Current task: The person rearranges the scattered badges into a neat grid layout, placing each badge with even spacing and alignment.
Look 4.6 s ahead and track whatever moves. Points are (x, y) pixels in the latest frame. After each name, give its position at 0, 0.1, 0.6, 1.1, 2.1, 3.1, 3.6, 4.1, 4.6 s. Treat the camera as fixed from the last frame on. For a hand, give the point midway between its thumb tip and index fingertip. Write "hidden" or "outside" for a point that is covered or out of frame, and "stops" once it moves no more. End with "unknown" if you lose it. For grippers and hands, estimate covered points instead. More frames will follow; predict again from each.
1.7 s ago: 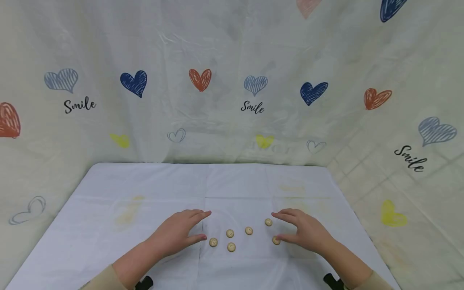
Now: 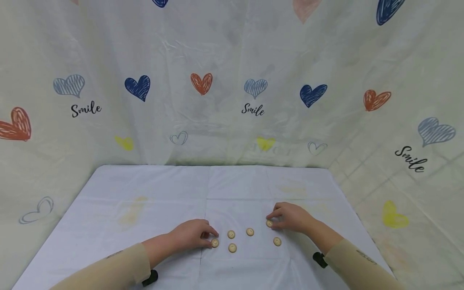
round gold badge: (269, 224) (269, 224) (269, 224) (267, 220) (236, 204) (226, 204) stops
right hand: (276, 225) (276, 225) (276, 225) (274, 222) (242, 206) (233, 205) (241, 205) (259, 219) (282, 232)

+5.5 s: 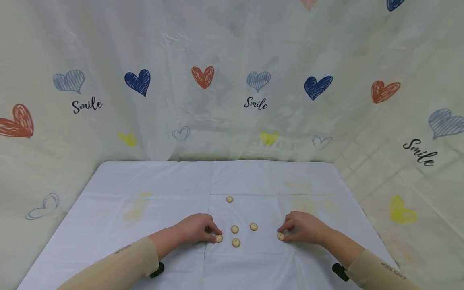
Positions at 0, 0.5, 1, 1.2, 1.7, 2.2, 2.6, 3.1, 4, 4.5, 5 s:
round gold badge: (281, 236) (280, 236) (278, 230) (275, 225) (261, 208) (250, 199) stops
right hand: (287, 238) (287, 239) (284, 232) (282, 227) (268, 211) (256, 202) (252, 201) (252, 200) (256, 209) (260, 222) (261, 228)

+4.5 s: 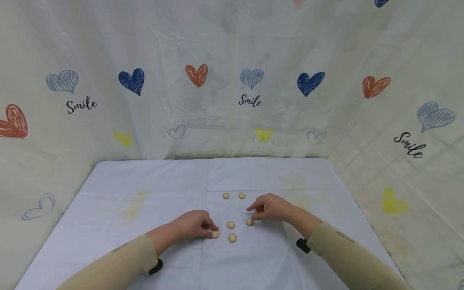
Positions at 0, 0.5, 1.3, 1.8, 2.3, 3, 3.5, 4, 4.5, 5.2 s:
round gold badge: (249, 222) (249, 222) (249, 219) (250, 209) (259, 198) (261, 195) stops
right hand: (255, 217) (256, 223) (256, 221) (257, 212) (266, 201) (268, 197) (268, 196) (255, 208) (243, 220) (237, 227)

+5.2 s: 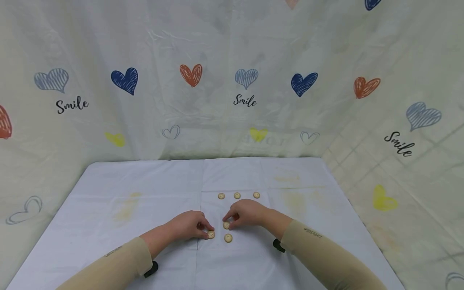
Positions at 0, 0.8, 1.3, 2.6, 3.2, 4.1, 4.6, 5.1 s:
round gold badge: (226, 226) (228, 222) (235, 214) (260, 205) stops
right hand: (232, 227) (234, 224) (242, 217) (267, 207) (266, 206) (244, 226) (235, 237) (233, 239)

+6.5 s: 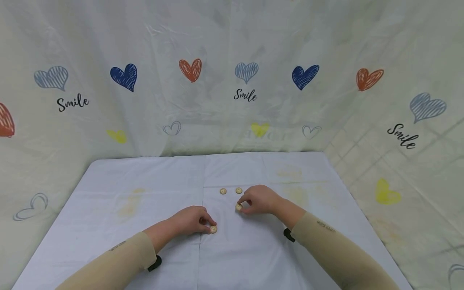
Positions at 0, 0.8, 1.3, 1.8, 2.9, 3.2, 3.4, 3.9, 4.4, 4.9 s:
round gold badge: (213, 229) (213, 229) (213, 229) (213, 229) (213, 229) (213, 229) (213, 229) (213, 230) (214, 216) (218, 206)
left hand: (219, 230) (219, 231) (219, 231) (219, 232) (219, 231) (219, 232) (219, 232) (219, 233) (221, 220) (225, 209)
right hand: (246, 210) (246, 202) (247, 200) (255, 198) (269, 202) stops

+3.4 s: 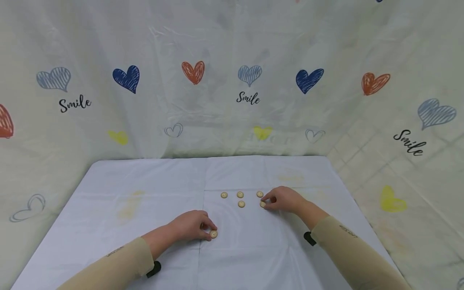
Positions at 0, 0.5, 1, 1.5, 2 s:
round gold badge: (214, 234) (213, 235) (215, 220) (219, 210) (224, 204)
left hand: (220, 237) (220, 238) (221, 224) (226, 214) (231, 206)

